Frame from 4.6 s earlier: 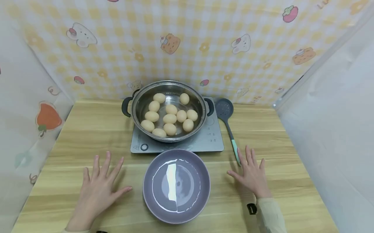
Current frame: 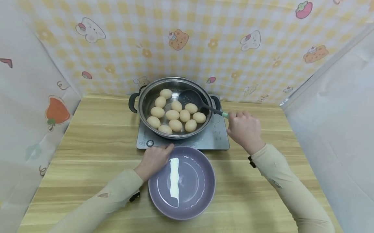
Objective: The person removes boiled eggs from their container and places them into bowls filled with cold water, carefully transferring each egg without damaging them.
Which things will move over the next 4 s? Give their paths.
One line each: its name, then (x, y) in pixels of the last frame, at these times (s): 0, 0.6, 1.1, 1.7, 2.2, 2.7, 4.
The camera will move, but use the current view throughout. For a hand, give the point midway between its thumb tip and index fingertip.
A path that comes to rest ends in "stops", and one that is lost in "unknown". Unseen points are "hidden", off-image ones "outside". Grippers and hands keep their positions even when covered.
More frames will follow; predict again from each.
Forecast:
gray slotted spoon with mint band: (210, 108) (209, 116) (211, 118) (222, 140) (226, 164) (223, 176) (220, 169)
beige egg: (191, 108) (184, 109) (186, 110) (190, 129) (193, 156) (190, 174) (193, 191)
right hand: (233, 119) (228, 128) (237, 133) (259, 163) (260, 187) (253, 194) (256, 187)

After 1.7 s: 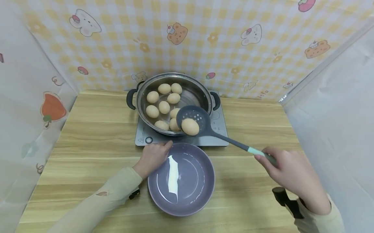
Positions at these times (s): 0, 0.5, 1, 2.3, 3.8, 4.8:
gray slotted spoon with mint band: (222, 137) (226, 161) (222, 173) (220, 167) (197, 123) (198, 122)
beige egg: (190, 127) (193, 154) (190, 172) (193, 191) stops
beige egg: (174, 98) (174, 98) (174, 98) (174, 98) (170, 119) (173, 113)
right hand: (259, 161) (260, 185) (253, 192) (256, 185) (220, 140) (218, 138)

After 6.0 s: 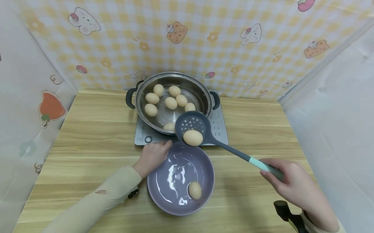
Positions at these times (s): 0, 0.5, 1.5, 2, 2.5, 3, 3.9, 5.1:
gray slotted spoon with mint band: (224, 146) (230, 166) (226, 171) (226, 170) (228, 147) (208, 113) (195, 125) (194, 128)
beige egg: (193, 138) (199, 161) (200, 173) (190, 175) stops
beige egg: (169, 127) (169, 127) (169, 127) (169, 127) (169, 127) (169, 127) (169, 126) (163, 122)
right hand: (259, 172) (265, 189) (261, 192) (262, 190) (264, 169) (234, 133) (224, 138) (219, 140)

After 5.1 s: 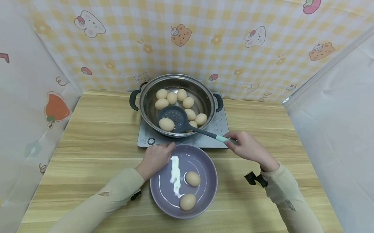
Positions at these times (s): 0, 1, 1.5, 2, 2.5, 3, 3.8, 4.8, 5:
gray slotted spoon with mint band: (198, 130) (220, 140) (235, 159) (240, 172) (237, 175) (235, 176) (230, 157) (204, 115) (202, 118)
beige egg: (167, 124) (184, 131) (197, 151) (203, 170) (202, 179) (199, 191) stops
right hand: (223, 143) (252, 157) (271, 181) (276, 191) (273, 192) (273, 193) (269, 173) (230, 132) (228, 134)

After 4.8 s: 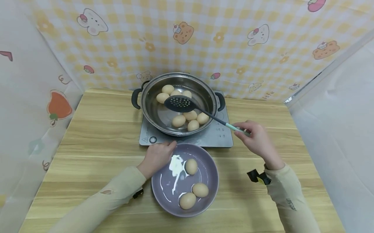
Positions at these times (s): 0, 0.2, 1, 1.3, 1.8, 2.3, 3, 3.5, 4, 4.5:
gray slotted spoon with mint band: (206, 114) (204, 117) (201, 128) (201, 128) (201, 129) (207, 129) (235, 149) (244, 167) (243, 165) (242, 163)
beige egg: (179, 121) (179, 121) (174, 128) (174, 127) (172, 125) (177, 121) (202, 140) (211, 166) (212, 164) (194, 170)
right hand: (232, 131) (230, 133) (229, 143) (228, 143) (228, 142) (236, 143) (272, 169) (282, 186) (279, 183) (280, 181)

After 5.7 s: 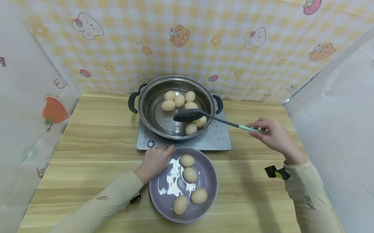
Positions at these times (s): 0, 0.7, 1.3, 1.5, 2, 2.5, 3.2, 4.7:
gray slotted spoon with mint band: (216, 118) (207, 129) (200, 131) (203, 130) (222, 131) (240, 153) (242, 172) (221, 140)
beige egg: (191, 129) (177, 132) (169, 128) (172, 125) (189, 124) (204, 146) (208, 172) (203, 183)
right hand: (247, 130) (235, 140) (229, 139) (232, 138) (256, 144) (280, 171) (280, 190) (258, 159)

